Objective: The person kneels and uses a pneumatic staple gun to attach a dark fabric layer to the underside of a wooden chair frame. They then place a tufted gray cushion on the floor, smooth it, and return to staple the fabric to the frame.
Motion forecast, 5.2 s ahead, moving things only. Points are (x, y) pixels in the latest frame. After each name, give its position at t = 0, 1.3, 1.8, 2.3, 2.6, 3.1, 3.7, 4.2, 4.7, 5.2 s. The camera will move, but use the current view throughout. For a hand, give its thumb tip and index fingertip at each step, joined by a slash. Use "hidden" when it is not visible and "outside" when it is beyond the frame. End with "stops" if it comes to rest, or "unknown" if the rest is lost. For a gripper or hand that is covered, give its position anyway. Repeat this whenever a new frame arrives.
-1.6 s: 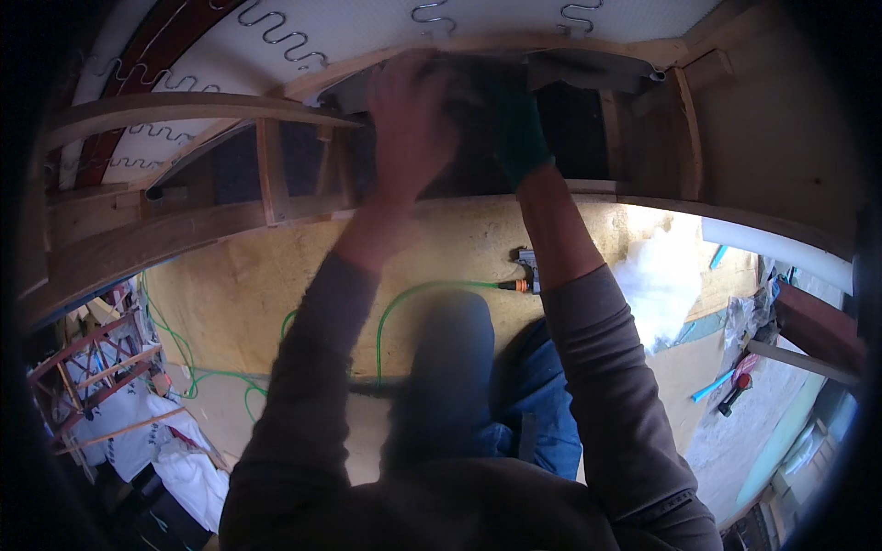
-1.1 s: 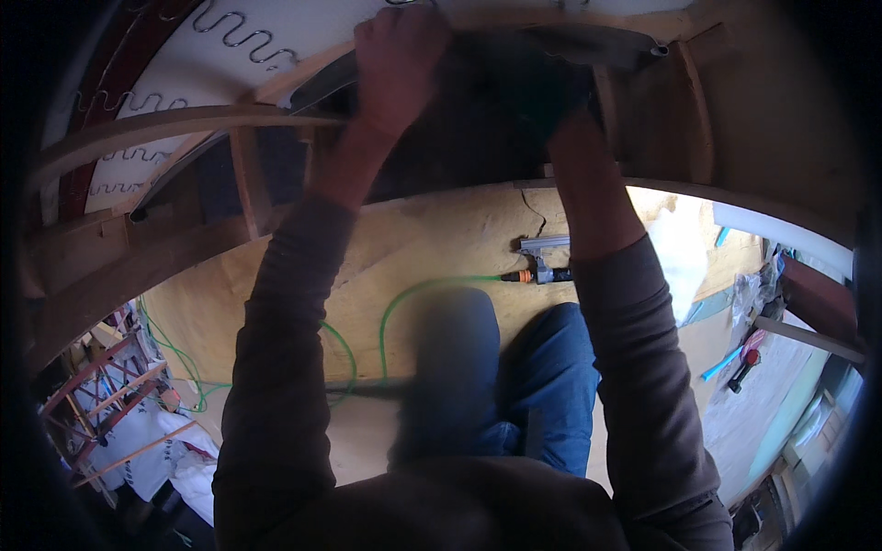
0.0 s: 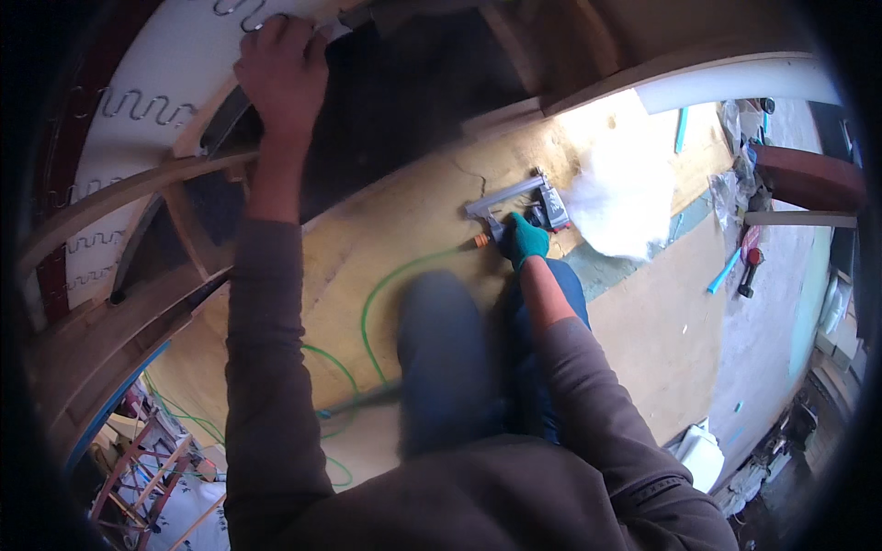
pneumatic staple gun: (522, 211) (361, 75) (487, 174) (525, 214) (535, 210) (535, 210) (535, 210) (535, 210) hidden hidden
dark gray fabric flap: (351, 21) (335, 35) (345, 30) (375, 15) hidden hidden hidden hidden hidden hidden
left hand: (317, 36)/(314, 27) (324, 32)/(310, 32) (323, 41)/(310, 34) (338, 65)/(322, 43) (717, 27)/outside unknown
right hand: (504, 227)/(515, 228) (347, 116)/(358, 99) (479, 182)/(469, 170) (541, 231)/(533, 232) (655, 253)/(671, 263) (645, 255)/(664, 265) (643, 253)/(660, 263) (677, 353)/(670, 343) (750, 386)/(739, 389) unknown

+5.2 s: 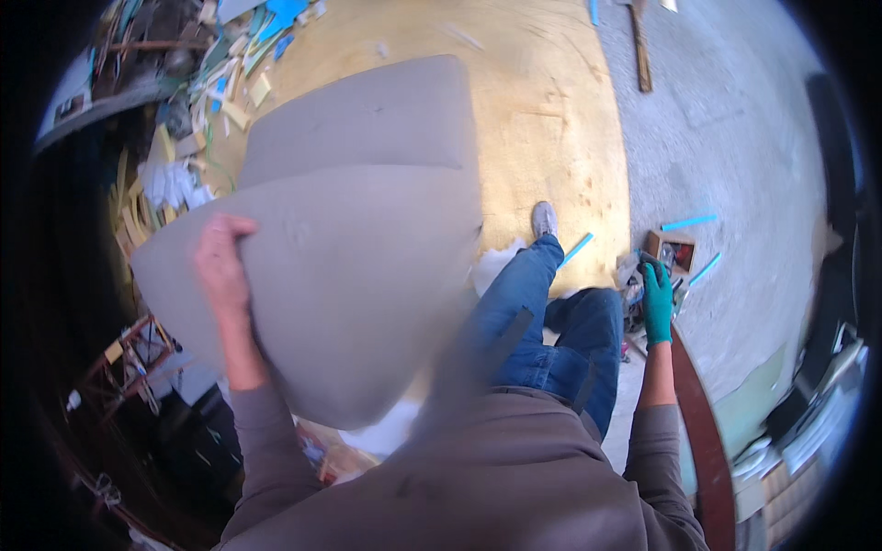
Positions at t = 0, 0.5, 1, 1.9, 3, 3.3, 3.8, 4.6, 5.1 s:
left hand: (222, 219)/(247, 223) (226, 272)/(237, 270) (218, 314)/(211, 336) (411, 199)/(406, 214) (391, 171)/(395, 203) (395, 174)/(399, 207) (394, 178)/(397, 209) (468, 117)/(459, 127) (572, 249)/(569, 250)
right hand: (646, 270)/(642, 260) (642, 144)/(640, 147) (597, 88)/(595, 83) (507, 67)/(503, 70) (505, 79)/(506, 85) (503, 78)/(502, 83) (506, 81)/(507, 86) (506, 14)/(502, 21) (526, 39)/(522, 48)

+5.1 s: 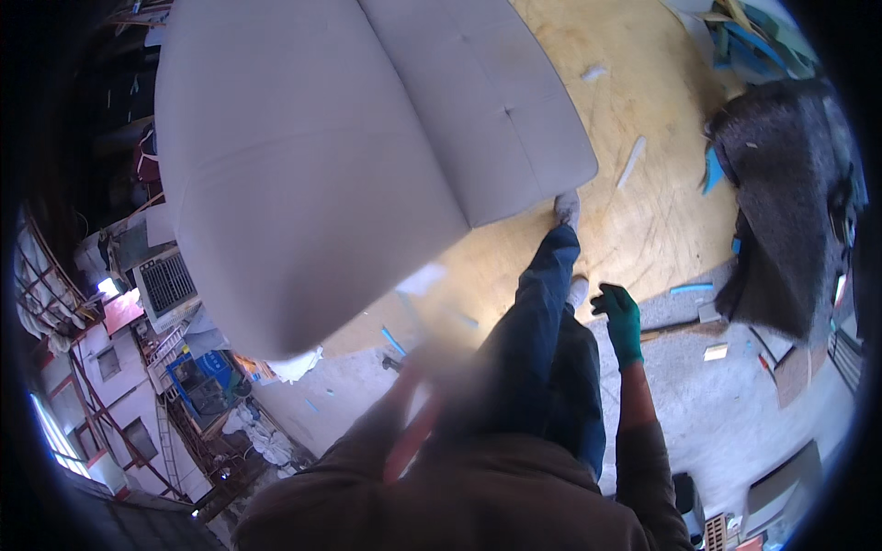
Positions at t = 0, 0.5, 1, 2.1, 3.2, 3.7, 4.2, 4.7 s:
left hand: (442, 353)/(442, 346) (414, 396)/(419, 395) (369, 376)/(375, 374) (438, 432)/(441, 429) (278, 340)/(285, 340) (239, 286)/(248, 286) (201, 207)/(206, 206) (208, 148)/(213, 149)
right hand: (607, 296)/(600, 287) (618, 341)/(615, 336) (561, 368)/(562, 362) (476, 304)/(474, 300) (388, 291)/(391, 287) (263, 182)/(267, 182) (260, 151)/(259, 150) (241, 98)/(240, 98)

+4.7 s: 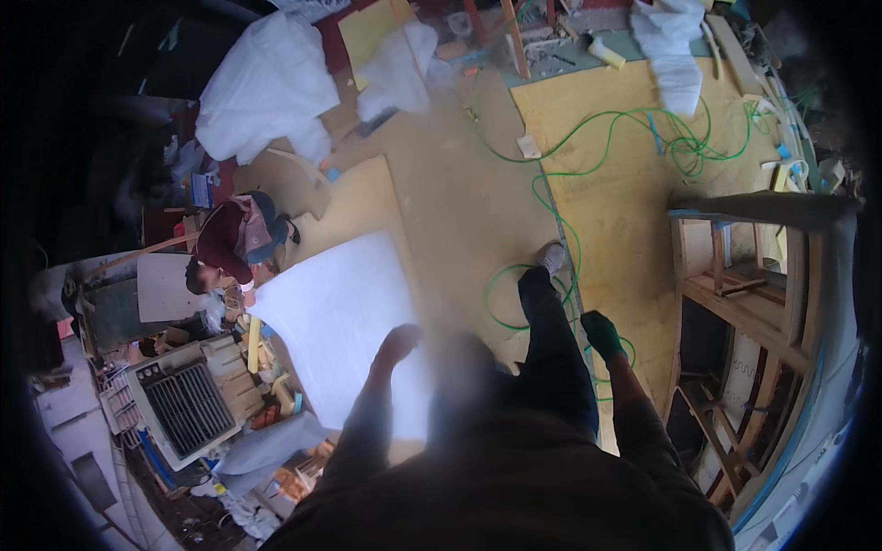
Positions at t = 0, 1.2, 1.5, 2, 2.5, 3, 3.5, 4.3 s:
yellow-handled screwdriver: hidden hidden (507, 183) (566, 463) (590, 484) (630, 477) (641, 485) (684, 459)
left hand: (417, 332)/(419, 332) (438, 140)/(433, 141) (499, 208)/(497, 188) (537, 306)/(541, 294) (523, 358)/(519, 349) (721, 432)/(722, 429) (707, 430)/(709, 429) (702, 431)/(702, 427)
right hand: (588, 327)/(582, 322) (529, 264)/(535, 265) (530, 236)/(538, 236) (559, 459)/(556, 460) (587, 483)/(587, 482) (621, 481)/(626, 478) (633, 491)/(639, 487) (677, 468)/(682, 465)

